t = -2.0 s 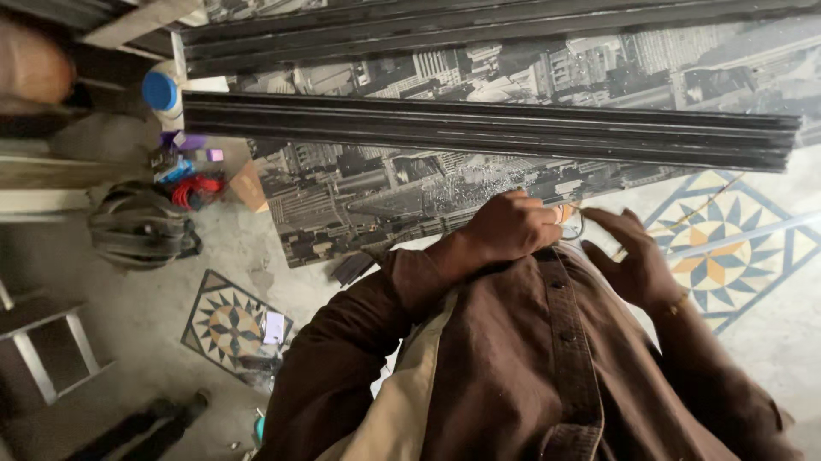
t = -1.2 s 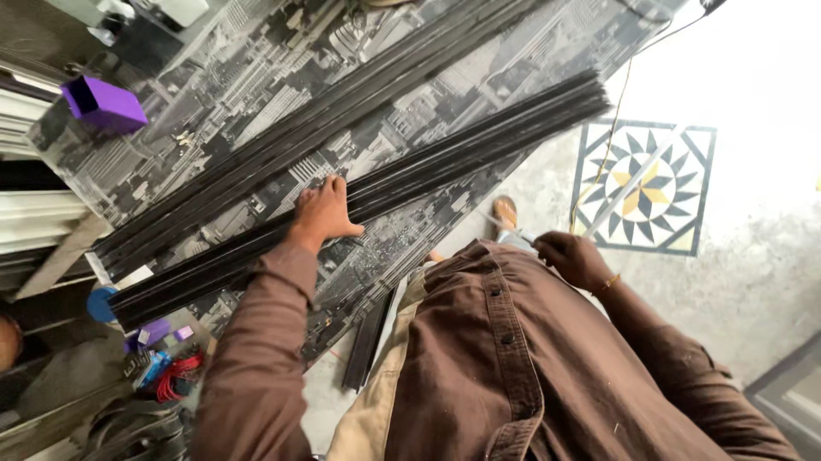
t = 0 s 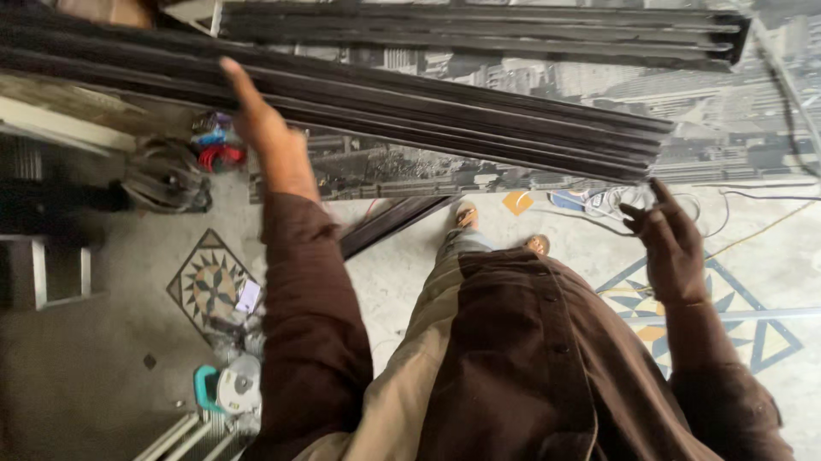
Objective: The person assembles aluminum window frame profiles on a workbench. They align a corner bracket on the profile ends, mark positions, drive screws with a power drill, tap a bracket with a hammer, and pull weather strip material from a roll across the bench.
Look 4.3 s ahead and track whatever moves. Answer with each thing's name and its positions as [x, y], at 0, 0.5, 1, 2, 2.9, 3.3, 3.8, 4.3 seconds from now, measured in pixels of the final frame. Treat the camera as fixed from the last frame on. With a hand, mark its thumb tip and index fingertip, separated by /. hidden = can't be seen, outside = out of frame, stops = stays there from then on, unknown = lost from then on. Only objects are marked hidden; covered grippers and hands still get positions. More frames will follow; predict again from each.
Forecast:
black aluminum track profile: [295, 92] [394, 143] [392, 156] [420, 114] [413, 117] [420, 120] [418, 126] [423, 131]
gray weather strip piece: [605, 224] [612, 215] [647, 230] [630, 159] [619, 159] [631, 158] [622, 157] [616, 163]
left hand: [227, 69]/[253, 70] [346, 145]/[348, 151] [362, 170]/[358, 193] [616, 156]/[613, 138] [614, 158]/[610, 145] [613, 155]/[600, 154] [599, 159]/[582, 158] [595, 157]/[583, 160]
right hand: [651, 216]/[640, 202] [661, 187]/[661, 178] [686, 200]/[684, 208] [638, 162]/[642, 160] [622, 160]/[629, 155] [641, 162]/[642, 155] [626, 155]/[629, 152] [622, 160]/[635, 151]

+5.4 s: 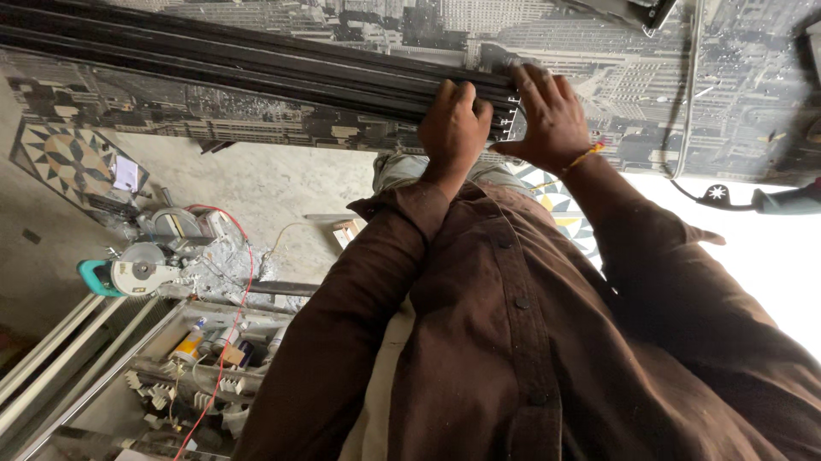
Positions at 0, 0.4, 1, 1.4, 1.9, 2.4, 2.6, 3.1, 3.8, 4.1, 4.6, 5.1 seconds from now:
black aluminum track profile: [237, 61] [241, 70] [223, 59] [221, 55] [231, 57] [245, 62] [248, 61] [263, 63] [262, 63] [260, 59] [275, 68] [250, 60]
gray weather strip piece: hidden hidden [430, 106] [457, 101] [600, 113] [544, 120] [530, 108] [544, 102] [538, 110] [537, 115] [516, 145] [490, 140]
left hand: [481, 97]/[468, 101] [412, 83]/[401, 87] [321, 71]/[307, 74] [328, 73]/[320, 77] [429, 87]/[422, 93] [440, 87]/[432, 94] [440, 86]/[433, 94] [462, 88]/[451, 98] [456, 86]/[445, 93] [426, 80]/[416, 89] [300, 53]/[289, 63] [213, 45]/[204, 54]
right hand: [499, 153]/[521, 63] [495, 146]/[511, 69] [520, 144]/[530, 99] [549, 134]/[550, 137] [676, 138]/[672, 134] [562, 130]/[578, 104] [536, 109]/[543, 110] [563, 104]/[568, 107] [545, 100]/[555, 86] [546, 98]/[553, 84] [570, 102]/[575, 95] [583, 104]/[589, 100]

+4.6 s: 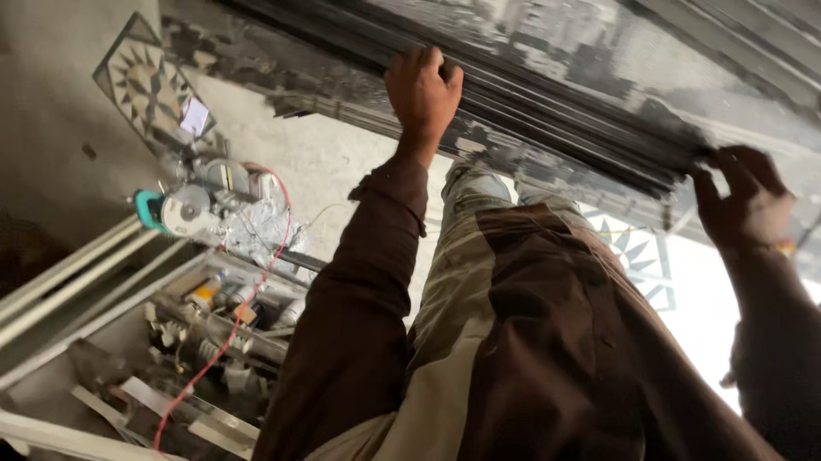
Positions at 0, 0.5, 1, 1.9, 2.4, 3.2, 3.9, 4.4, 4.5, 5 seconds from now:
black aluminum track profile: [430, 70] [417, 65] [414, 65] [388, 52] [402, 61] [384, 52] [347, 45] [398, 56] stops
gray weather strip piece: [670, 211] [632, 188] [630, 182] [717, 234] [782, 225] [640, 358] [584, 411] outside stops
left hand: [450, 60]/[437, 67] [366, 31]/[357, 38] [357, 28]/[347, 33] [644, 167]/[654, 147] [647, 165]/[645, 147] [657, 139]/[654, 126] [566, 156]/[622, 88] [462, 111]/[522, 75] [481, 111]/[546, 79] [600, 182]/[670, 118]
right hand: [704, 174]/[712, 169] [715, 179]/[724, 177] [718, 185]/[723, 177] [708, 188]/[700, 203] outside [401, 116]/[393, 96] [523, 434]/[541, 455] [736, 240]/[800, 237] outside outside

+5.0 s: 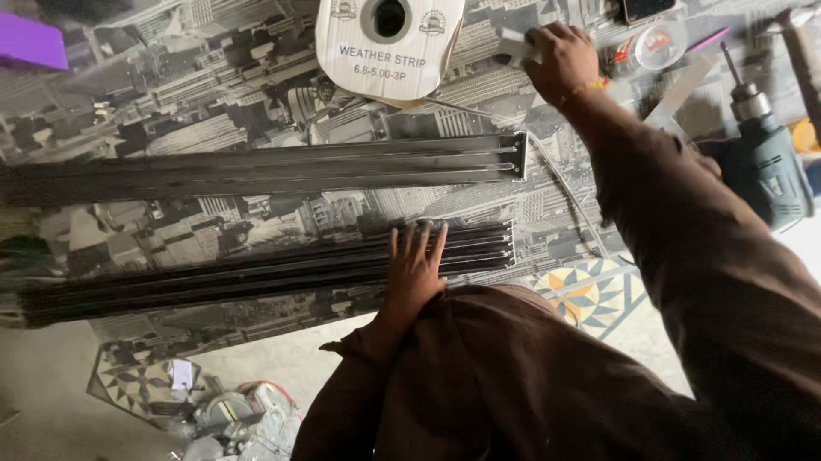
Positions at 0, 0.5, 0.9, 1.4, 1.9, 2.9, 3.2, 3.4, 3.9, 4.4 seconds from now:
gray aluminum angle bracket: [518, 46] [525, 241] [521, 242] hidden hidden hidden hidden hidden hidden [534, 66]
aluminum end bracket: hidden hidden hidden hidden [541, 73] [520, 246] [511, 248] [512, 248] [507, 252] [507, 252]
wooden-handled hammer: [803, 64] hidden hidden hidden hidden hidden hidden hidden hidden [819, 100]
right hand: [522, 64]/[525, 37] [530, 251]/[524, 227] [518, 241]/[521, 230] unknown

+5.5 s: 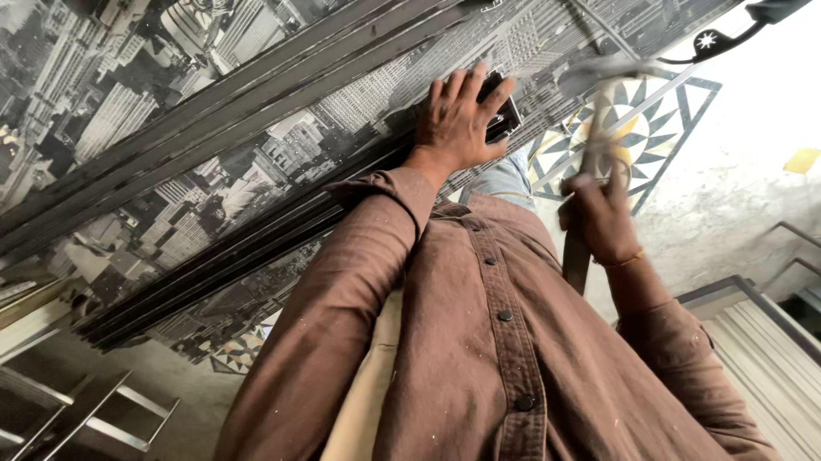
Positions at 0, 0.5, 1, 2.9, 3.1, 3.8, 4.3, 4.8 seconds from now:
black aluminum track profile: [301, 218] [288, 224] [274, 226] stops
wooden-handled hammer: [593, 160] [599, 163] outside hidden hidden hidden hidden hidden
teal power drill: [782, 9] [782, 9] [782, 9] [782, 9] [782, 9] [782, 9] outside outside
left hand: [501, 141]/[513, 77] [500, 140]/[510, 75] [536, 135]/[529, 55] [471, 74]/[446, 46] [486, 57]/[465, 29] outside outside outside
right hand: [573, 187]/[597, 140] [582, 181]/[602, 132] outside unknown

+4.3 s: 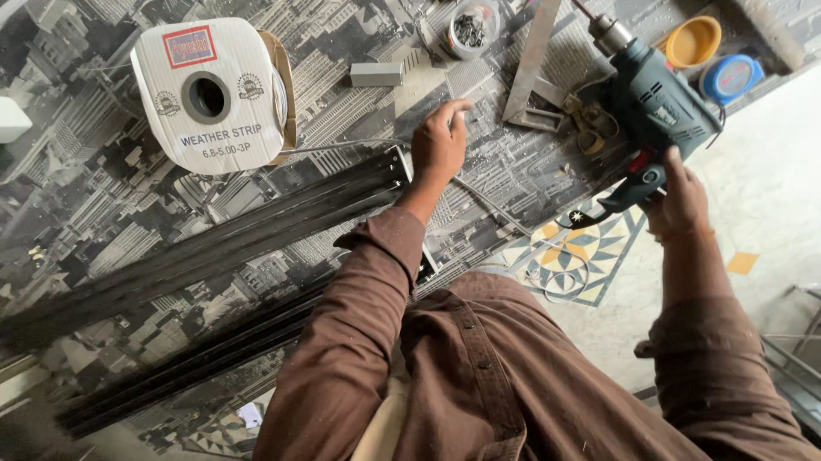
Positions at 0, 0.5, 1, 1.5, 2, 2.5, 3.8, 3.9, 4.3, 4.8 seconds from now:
black aluminum track profile: [244, 346] [244, 346] [244, 346] [244, 346] [244, 346] [244, 346] [247, 343] [249, 340] [233, 342] [225, 345]
teal power drill: [657, 109] [708, 141] [544, 413] [460, 438] [455, 435] [477, 438] [477, 399] [469, 397] [439, 404] [477, 422]
small screws: hidden hidden hidden [377, 301] [373, 294] [439, 262] [430, 276] [428, 277] [434, 280] [440, 282]
left hand: [460, 113]/[465, 103] [400, 170]/[397, 168] [374, 261]/[379, 257] [360, 284]/[370, 286] [362, 285]/[370, 288] [421, 297]/[416, 252] [438, 285]/[451, 246] [436, 288]/[453, 246] [433, 295]/[452, 260] [435, 303]/[453, 260]
right hand: [676, 150]/[653, 152] [709, 196]/[679, 201] outside/[563, 400] outside/[495, 411] outside/[492, 412] outside/[513, 415] [489, 460]/[532, 390] outside/[525, 391] outside/[490, 388] outside/[532, 410]

